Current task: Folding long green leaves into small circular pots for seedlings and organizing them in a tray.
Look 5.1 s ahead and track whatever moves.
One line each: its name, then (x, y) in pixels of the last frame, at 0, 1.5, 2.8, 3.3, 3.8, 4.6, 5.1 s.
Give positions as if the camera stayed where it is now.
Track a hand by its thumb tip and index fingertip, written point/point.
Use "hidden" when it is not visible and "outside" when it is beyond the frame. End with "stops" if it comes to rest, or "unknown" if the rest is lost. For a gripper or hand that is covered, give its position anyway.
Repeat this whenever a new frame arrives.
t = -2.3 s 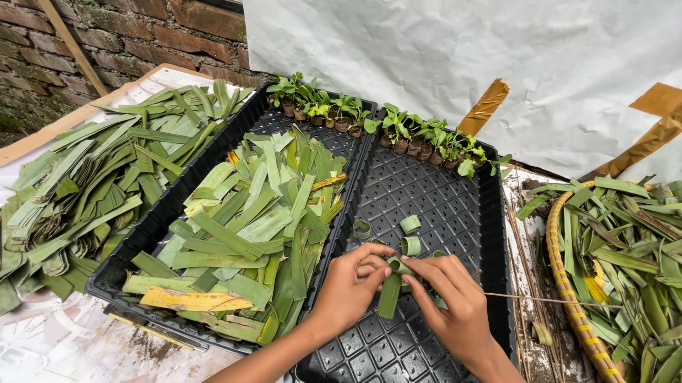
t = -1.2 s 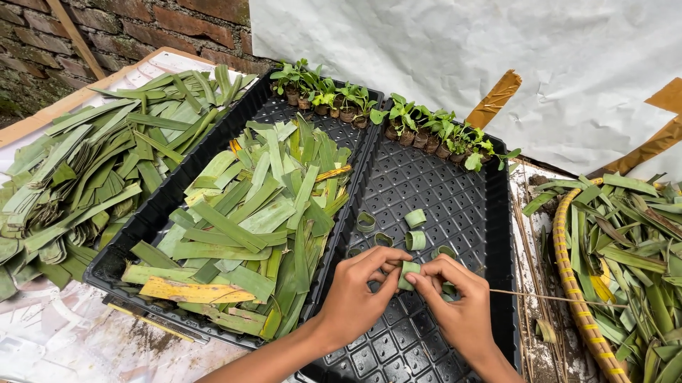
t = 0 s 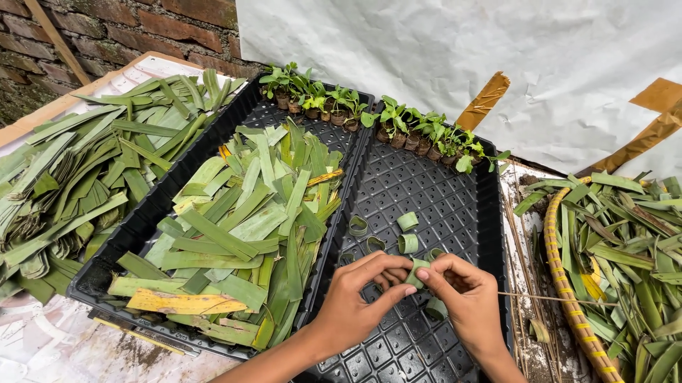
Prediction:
green leaf strip rolled into a ring: (418, 273) (406, 269) (406, 269) (411, 272) (413, 271) (417, 249) (418, 247)
thin wooden stick: (530, 297) (522, 294) (526, 296) (526, 295) (526, 293) (544, 258) (427, 261)
left hand: (415, 289)/(418, 268) (401, 274)/(400, 274) (403, 274)/(403, 269) (409, 279)/(411, 274) (408, 280)/(412, 273) (414, 257)/(418, 257) (416, 255)/(421, 253)
right hand: (419, 274)/(422, 282) (413, 287)/(411, 284) (420, 280)/(412, 278) (416, 278)/(413, 281) (419, 277)/(415, 280) (473, 273)/(468, 272) (436, 269)/(427, 261)

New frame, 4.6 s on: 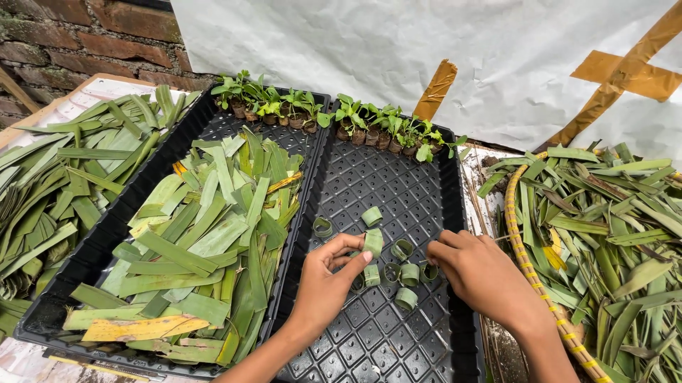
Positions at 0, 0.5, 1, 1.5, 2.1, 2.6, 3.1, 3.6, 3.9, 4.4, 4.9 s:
green leaf strip rolled into a ring: (373, 245) (372, 243) (370, 241) (372, 251) (377, 257) (380, 249) (382, 253) (383, 246) (385, 242) (389, 246) (393, 246)
thin wooden stick: (499, 238) (383, 256) (424, 284) (472, 317) (467, 322) hidden hidden hidden hidden hidden (428, 304)
left hand: (371, 254)/(375, 253) (369, 251)/(376, 248) (367, 252)/(372, 250) (363, 262)/(369, 263) (366, 269)/(373, 280) (373, 251)/(380, 252) (376, 254)/(387, 257) (374, 259)/(381, 240) (375, 260)/(381, 243) (383, 268)/(381, 249) (382, 272)/(389, 252)
right hand: (435, 261)/(431, 260) (393, 263)/(384, 256) (389, 262)/(382, 257) (387, 268)/(382, 274) (400, 270)/(393, 289) (395, 262)/(390, 259) (396, 261)/(398, 266) (390, 263)/(391, 262) (389, 262)/(391, 266) (396, 264)/(396, 271) (408, 262)/(404, 273)

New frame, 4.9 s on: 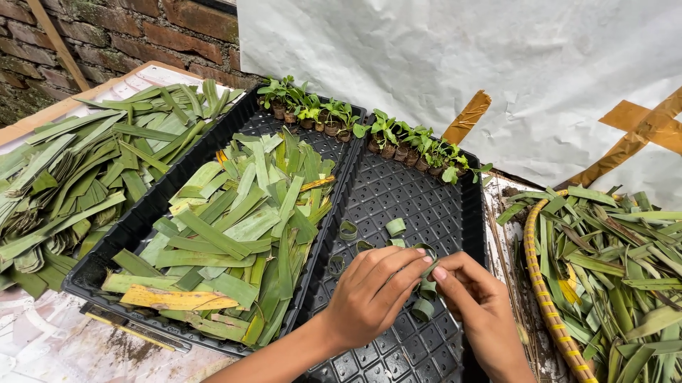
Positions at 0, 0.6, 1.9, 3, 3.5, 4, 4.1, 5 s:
green leaf strip rolled into a ring: (426, 255) (420, 264) (406, 271) (406, 268) (408, 260) stops
thin wooden stick: (452, 316) hidden hidden (417, 273) hidden hidden hidden hidden
left hand: (416, 278)/(426, 259) (423, 282)/(416, 262) (401, 264)/(406, 274) (402, 258)/(407, 271) (411, 264)/(416, 264) stops
right hand: (436, 273)/(431, 284) (427, 275)/(426, 288) (422, 279)/(415, 284) (421, 282)/(416, 276) (420, 272)/(415, 271) (420, 272)/(412, 275) (418, 273)/(411, 277) (415, 275)/(413, 283)

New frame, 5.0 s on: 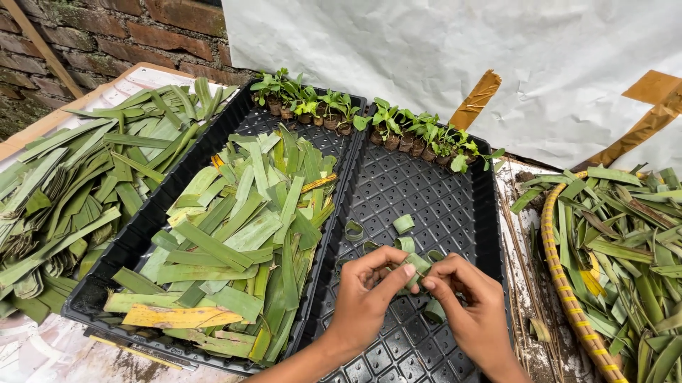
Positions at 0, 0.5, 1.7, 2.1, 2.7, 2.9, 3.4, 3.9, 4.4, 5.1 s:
green leaf strip rolled into a ring: (417, 266) (410, 265) (429, 287) (419, 273) (418, 278) (415, 280) (415, 275) (343, 296) stops
thin wooden stick: hidden (429, 274) (445, 297) (462, 250) (488, 288) (568, 278) (524, 280) (484, 282) (458, 277) (429, 252)
long green leaf strip: (213, 245) (213, 245) (213, 245) (213, 245) (213, 245) (213, 245) (213, 245) (213, 245) (238, 232) (271, 200)
left hand: (415, 267)/(422, 274) (410, 261)/(412, 268) (432, 287)/(429, 297) (423, 283)/(413, 294) (417, 274)/(430, 288) (413, 273)/(426, 289) (411, 275)/(419, 277) (344, 260)/(349, 245) (235, 237)/(234, 221) (257, 218)/(257, 213)
right hand: (424, 280)/(422, 288) (435, 285)/(435, 277) (454, 302)/(443, 299) (468, 257)/(462, 259) (500, 295)/(494, 285) (513, 297)/(492, 277) (425, 278)/(425, 284) (378, 259)/(376, 262) (261, 204)/(235, 192) (311, 178)/(283, 168)

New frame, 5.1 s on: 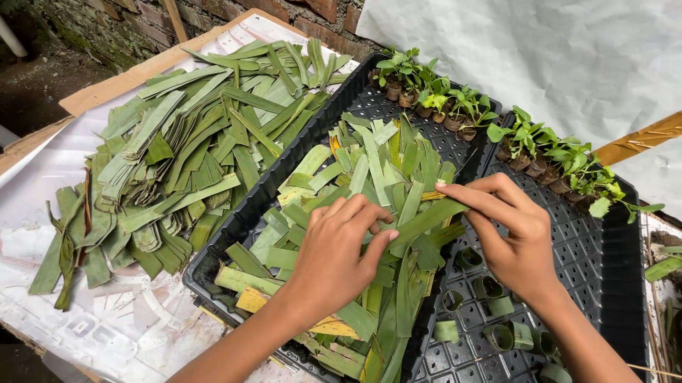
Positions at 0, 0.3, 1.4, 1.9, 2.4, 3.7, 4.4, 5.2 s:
thin wooden stick: (669, 368) outside outside outside outside outside outside (629, 365)
long green leaf strip: (424, 221) (514, 249) outside (587, 367) (589, 350) (643, 363) (657, 382) (580, 328)
left hand: (395, 234)/(390, 225) (477, 269)/(470, 293) (581, 372)/(576, 373) (553, 325)/(577, 327) (563, 328)/(591, 320) outside/(643, 372) outside (566, 330)/(565, 330)
right hand: (469, 203)/(444, 186) (546, 237)/(525, 216) (608, 369)/(607, 351) (617, 373)/(613, 350) outside/(598, 360) (606, 356)/(607, 364) (624, 373)/outside (617, 374)/(614, 354)

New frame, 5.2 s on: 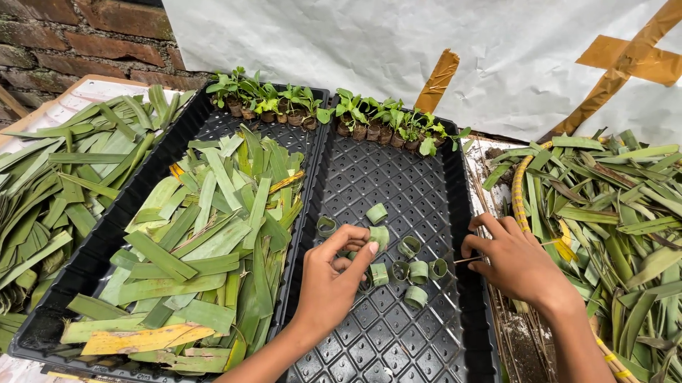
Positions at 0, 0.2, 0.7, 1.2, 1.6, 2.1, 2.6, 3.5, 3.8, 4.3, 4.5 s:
thin wooden stick: (474, 259) (449, 240) (399, 251) (397, 259) hidden hidden hidden (395, 259) (393, 264) (392, 262) (398, 262)
long green leaf strip: (378, 239) (375, 238) (386, 244) (390, 246) (389, 247) (392, 254) (387, 250) (385, 255) (383, 259) (383, 259) (379, 250)
left hand: (375, 246)/(378, 247) (373, 244)/(374, 246) (382, 250)/(387, 249) (386, 262)/(390, 261) (386, 265)/(389, 264) (383, 274)/(394, 274) (380, 252)/(385, 252) (381, 248)/(387, 256) (381, 253)/(388, 259) (381, 250)/(386, 258) (374, 243)/(379, 250)
right hand: (468, 269)/(465, 255) (456, 242)/(460, 246) (405, 261)/(400, 261) (408, 267)/(401, 270) (407, 268)/(399, 267) (408, 267)/(405, 282) (406, 263)/(398, 261) (403, 266)/(396, 268) (403, 270)/(396, 272) (400, 269)/(396, 271) (399, 270)/(396, 263)

